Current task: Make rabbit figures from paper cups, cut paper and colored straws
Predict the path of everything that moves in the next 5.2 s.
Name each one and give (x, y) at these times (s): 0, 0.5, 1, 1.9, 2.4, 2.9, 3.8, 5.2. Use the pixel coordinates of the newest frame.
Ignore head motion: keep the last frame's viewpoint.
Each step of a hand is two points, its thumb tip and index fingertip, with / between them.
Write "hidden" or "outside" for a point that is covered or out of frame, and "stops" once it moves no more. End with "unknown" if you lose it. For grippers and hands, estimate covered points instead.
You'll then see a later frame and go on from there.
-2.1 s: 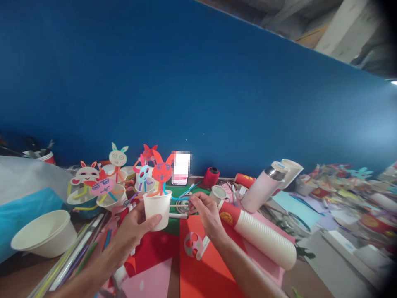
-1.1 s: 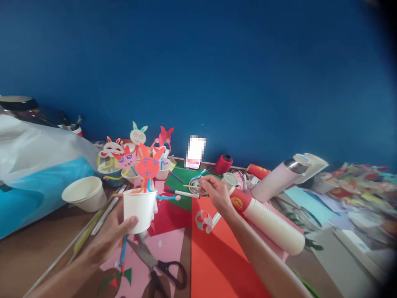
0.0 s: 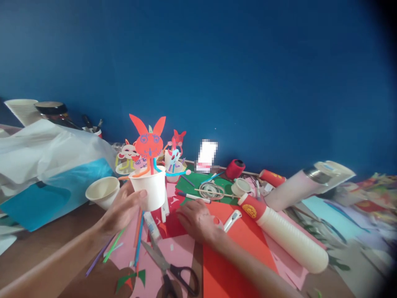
paper cup with red-orange rabbit and straw arms: (149, 187) (145, 185) (167, 213) (178, 189) (175, 192) (138, 167) (183, 217) (196, 215)
white marker with blue end: (198, 198) (198, 198) (198, 198) (185, 225) (184, 224) (197, 208) (250, 194) (219, 210)
left hand: (146, 190)/(154, 175) (144, 186)/(148, 169) (168, 214)/(174, 197) (173, 184)/(181, 182) (167, 185)/(179, 185) (140, 172)/(167, 167) (188, 217)/(189, 205) (191, 219)/(188, 201)
right hand: (180, 214)/(179, 216) (170, 219)/(171, 216) (200, 200)/(198, 199) (186, 231)/(182, 237) (185, 229)/(181, 231) (197, 217)/(196, 223) (245, 193)/(244, 192) (196, 235)/(208, 209)

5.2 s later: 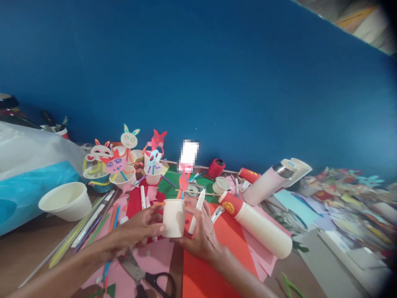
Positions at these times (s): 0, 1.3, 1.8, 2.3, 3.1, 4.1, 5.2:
paper cup with red-orange rabbit and straw arms: (174, 217) (167, 226) (167, 227) (168, 227) (167, 227) (167, 227) (166, 200)
white marker with blue end: (197, 210) (211, 203) (208, 210) (208, 210) (207, 209) (208, 210) (213, 182)
left hand: (166, 222)/(167, 203) (169, 212)/(172, 210) (167, 213)/(172, 211) (169, 213)/(173, 212) (167, 214)/(172, 212) (167, 214)/(172, 213) (159, 197)/(161, 198)
right hand: (173, 238)/(185, 210) (213, 198)/(208, 204) (202, 206)/(202, 213) (201, 207)/(200, 212) (201, 205)/(202, 211) (201, 207)/(202, 212) (216, 179)/(209, 179)

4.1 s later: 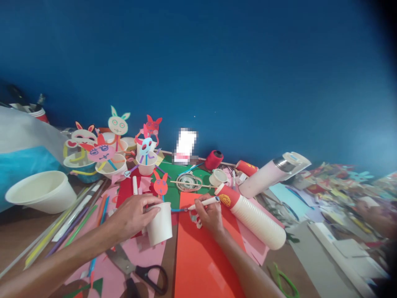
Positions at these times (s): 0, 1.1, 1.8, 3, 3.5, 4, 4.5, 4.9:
paper cup with red-orange rabbit and straw arms: (159, 221) (158, 193) (161, 199) (162, 199) (164, 199) (163, 204) (179, 190) (185, 202)
white marker with blue end: (203, 203) (211, 175) (216, 180) (179, 201) (184, 199) (183, 199) (207, 183) (199, 185)
left hand: (159, 207)/(165, 205) (150, 190)/(153, 190) (154, 192)/(160, 195) (145, 180)/(149, 182) (144, 181)/(149, 180) (151, 191)/(149, 197) (148, 183)/(153, 186) (145, 184)/(149, 187)
right hand: (196, 200)/(197, 205) (214, 172)/(207, 172) (209, 178)/(207, 169) (176, 205)/(167, 200) (180, 203)/(171, 197) (178, 202)/(170, 196) (197, 183)/(193, 177) (194, 188)/(190, 185)

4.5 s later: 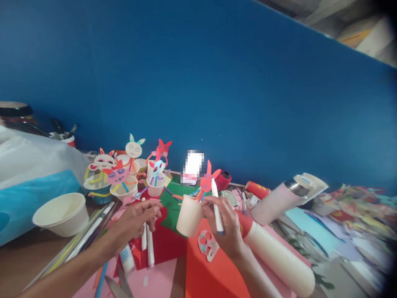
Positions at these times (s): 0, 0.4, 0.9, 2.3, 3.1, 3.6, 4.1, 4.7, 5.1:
paper cup with red-orange rabbit and straw arms: (190, 214) (195, 228) (196, 229) (203, 229) stops
white marker with blue end: (217, 207) (209, 209) (207, 210) (171, 244) (163, 251) (169, 225) (168, 220) (166, 223) (180, 222)
blue marker cap: hidden (136, 229) (136, 229) hidden hidden hidden (152, 250) (155, 251) (165, 238)
left hand: (160, 206)/(163, 208) (156, 207)/(159, 209) (154, 204)/(159, 210) (157, 216)/(160, 214) (151, 226)/(143, 241) (161, 227)/(163, 228) (157, 216)/(172, 217) (157, 215)/(173, 218) (162, 218)/(171, 218)
right hand: (207, 207)/(204, 201) (204, 212)/(199, 209) (203, 214)/(197, 208) (168, 257)/(157, 239) (146, 293)/(150, 248) (168, 252)/(159, 243) (151, 258)/(156, 241) (148, 261)/(155, 245) (162, 243)/(165, 233)

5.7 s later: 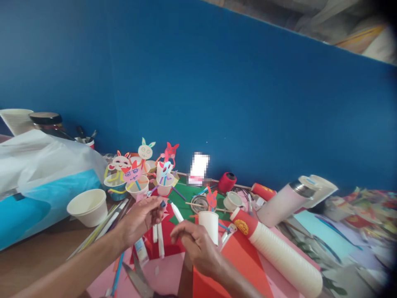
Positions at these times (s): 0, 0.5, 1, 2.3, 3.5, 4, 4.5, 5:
paper cup with red-orange rabbit and straw arms: (209, 225) (209, 225) (209, 225) (208, 225) (191, 210) stops
blue marker cap: (163, 204) (164, 204) (166, 206) (155, 202) hidden hidden hidden hidden
pink paper face cutout with red patches: hidden hidden hidden hidden (213, 240) (214, 240) (186, 239) (174, 236)
left hand: (163, 201)/(162, 203) (163, 200)/(162, 203) (170, 206)/(168, 211) (162, 202)/(162, 198) unknown
right hand: (184, 234)/(171, 238) (180, 237)/(168, 245) (178, 236)/(165, 239) (206, 246)/(204, 206) (199, 225)/(199, 197) (212, 230)/(210, 227) (196, 234)/(196, 236) (177, 230)/(176, 232)

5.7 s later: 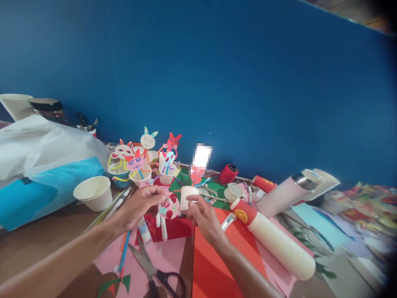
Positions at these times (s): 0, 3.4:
black-handled scissors: (154, 272) (176, 220)
right hand: (188, 205)/(184, 206) (175, 241)/(168, 223)

